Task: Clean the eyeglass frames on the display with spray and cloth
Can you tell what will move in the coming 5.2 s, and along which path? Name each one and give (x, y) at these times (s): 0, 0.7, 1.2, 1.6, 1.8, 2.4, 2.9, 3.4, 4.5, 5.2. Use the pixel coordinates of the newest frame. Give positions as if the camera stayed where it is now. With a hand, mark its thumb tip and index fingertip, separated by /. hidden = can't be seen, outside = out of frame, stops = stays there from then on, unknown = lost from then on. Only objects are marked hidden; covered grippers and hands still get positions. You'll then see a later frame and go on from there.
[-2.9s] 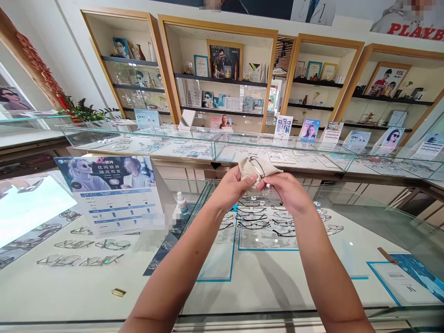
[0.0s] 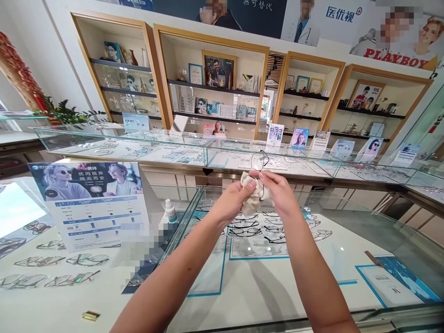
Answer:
beige cleaning cloth: (253, 192) (254, 189) (247, 182) (248, 183) (250, 187) (248, 186) (250, 187) (250, 188) (265, 250) (269, 266)
thin metal-rimmed eyeglasses: (258, 169) (258, 170) (257, 170) (255, 171) (255, 170) (256, 171) (258, 170) (258, 171) (288, 174) (265, 175)
left hand: (258, 182)/(259, 191) (259, 182)/(254, 191) (260, 181)/(258, 189) (260, 182)/(255, 189) (263, 184)/(255, 189) (258, 179)/(251, 193) (255, 178)/(255, 193) (255, 179)/(254, 202) (274, 251)/(266, 252) (245, 187)/(239, 163)
right hand: (257, 173)/(252, 175) (259, 172)/(252, 175) (256, 175)/(257, 181) (256, 175)/(256, 178) (256, 174)/(257, 178) (258, 173)/(257, 179) (259, 173)/(256, 180) (258, 173)/(258, 181) (297, 161)/(294, 167) (273, 176)/(273, 183)

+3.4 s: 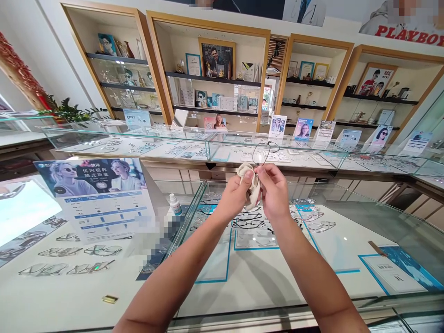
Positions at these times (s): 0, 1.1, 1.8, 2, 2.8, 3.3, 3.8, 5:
beige cleaning cloth: (250, 182) (266, 242) (271, 257) stops
thin metal-rimmed eyeglasses: (259, 164) (290, 166) (266, 168) (254, 177) (246, 171) (245, 157) stops
left hand: (255, 172)/(255, 195) (277, 243)/(269, 243) (246, 181)/(239, 157) (255, 197)/(248, 152) (249, 180)/(237, 158) (232, 166)/(216, 148) (235, 165)/(219, 150) (234, 165)/(215, 153)
right hand: (259, 167)/(259, 174) (299, 153)/(296, 159) (274, 168)/(274, 177) (267, 179)/(269, 188) (285, 163)/(264, 171) (265, 172)/(277, 154) (267, 169)/(276, 156) (267, 165)/(273, 155)

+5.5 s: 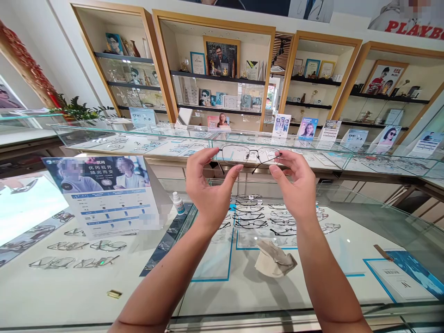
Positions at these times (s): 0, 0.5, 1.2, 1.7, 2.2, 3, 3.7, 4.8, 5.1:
thin metal-rimmed eyeglasses: (250, 154) (253, 154) (252, 155) (254, 154) (254, 155) (251, 155) (245, 196) (241, 202) (241, 202)
left hand: (241, 165)/(220, 152) (242, 166)/(221, 148) (246, 167)/(222, 148) (246, 167)/(227, 148) (245, 165)/(228, 148) (246, 167)/(220, 149) (237, 199)/(219, 185) (239, 208)/(226, 194) (239, 207)/(226, 193)
right hand: (271, 166)/(278, 154) (273, 167)/(281, 150) (269, 169)/(279, 151) (271, 169)/(278, 151) (272, 170)/(277, 155) (270, 169)/(275, 151) (270, 192)/(265, 189) (266, 204)/(257, 200) (265, 205)/(256, 202)

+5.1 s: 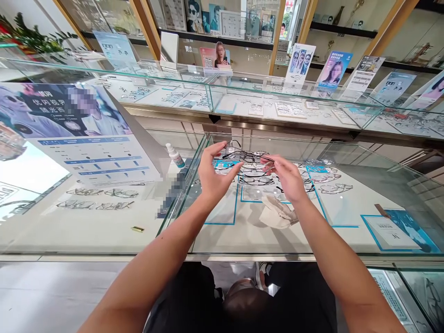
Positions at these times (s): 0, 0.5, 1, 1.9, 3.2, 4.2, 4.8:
thin metal-rimmed eyeglasses: (244, 157) (249, 162) (249, 165) (253, 162) (284, 147) (251, 155) (251, 155)
black-rimmed eyeglasses: (257, 182) (257, 182) (257, 182) (257, 182) (257, 182) (257, 182) (267, 182)
left hand: (242, 163)/(225, 145) (251, 174)/(243, 156) (252, 175)/(245, 156) (256, 173)/(256, 176) (285, 146)/(282, 148) (279, 147)/(274, 146) (257, 178)/(256, 175)
right hand: (274, 162)/(263, 159) (262, 170)/(261, 171) (261, 170)/(260, 174) (259, 169)/(256, 171) (269, 162)/(264, 165) (241, 186)/(236, 183) (224, 214)/(215, 209)

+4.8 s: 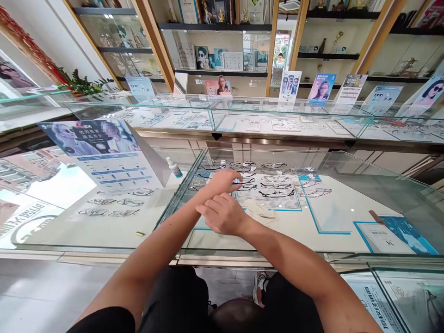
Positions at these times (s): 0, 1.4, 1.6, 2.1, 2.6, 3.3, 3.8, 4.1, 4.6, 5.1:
black-rimmed eyeglasses: (243, 186) (239, 175) (239, 176) (239, 173) (235, 172) (239, 172) (240, 172) (236, 170) (224, 164) (225, 163)
left hand: (241, 185)/(241, 183) (238, 176)/(237, 178) (237, 177)/(236, 180) (234, 173)/(233, 176) (233, 172)/(231, 175) (238, 174)/(237, 176) (238, 174)/(238, 175) (235, 170)/(235, 172) (223, 161)/(221, 163) (225, 162)/(223, 164)
right hand: (205, 214)/(198, 209) (239, 177)/(246, 174) (241, 179)/(246, 175) (246, 176)/(251, 173) (265, 166)/(265, 165) (239, 172)/(242, 172) (240, 171)/(244, 175) (245, 171)/(248, 175) (247, 168)/(253, 174) (259, 163)/(267, 163)

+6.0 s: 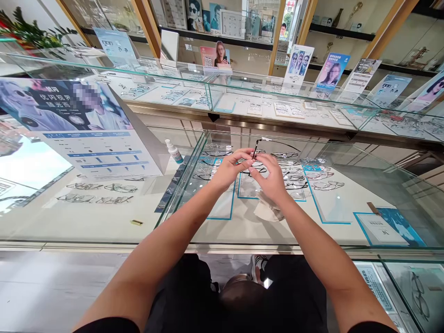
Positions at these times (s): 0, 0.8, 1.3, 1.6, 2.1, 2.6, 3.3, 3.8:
black-rimmed eyeglasses: (257, 154) (269, 154) (273, 152) (265, 154) (254, 162) (251, 165) (268, 153) (270, 152)
small white spray bottle: (175, 153) (174, 148) (174, 146) (215, 148) (233, 164) (236, 165) (216, 148) (177, 147)
left hand: (254, 162)/(252, 163) (183, 143)/(160, 134) (179, 144)/(175, 142) (202, 126)/(222, 148) (233, 143)/(239, 169) (238, 150)/(242, 172) (213, 132)/(223, 152) (184, 147)/(180, 145)
right hand: (249, 168)/(249, 160) (265, 160)/(262, 160) (269, 156)/(266, 158) (263, 157)/(260, 160) (254, 164)/(252, 169) (252, 169)/(248, 174) (268, 156)/(264, 160) (269, 154)/(266, 159)

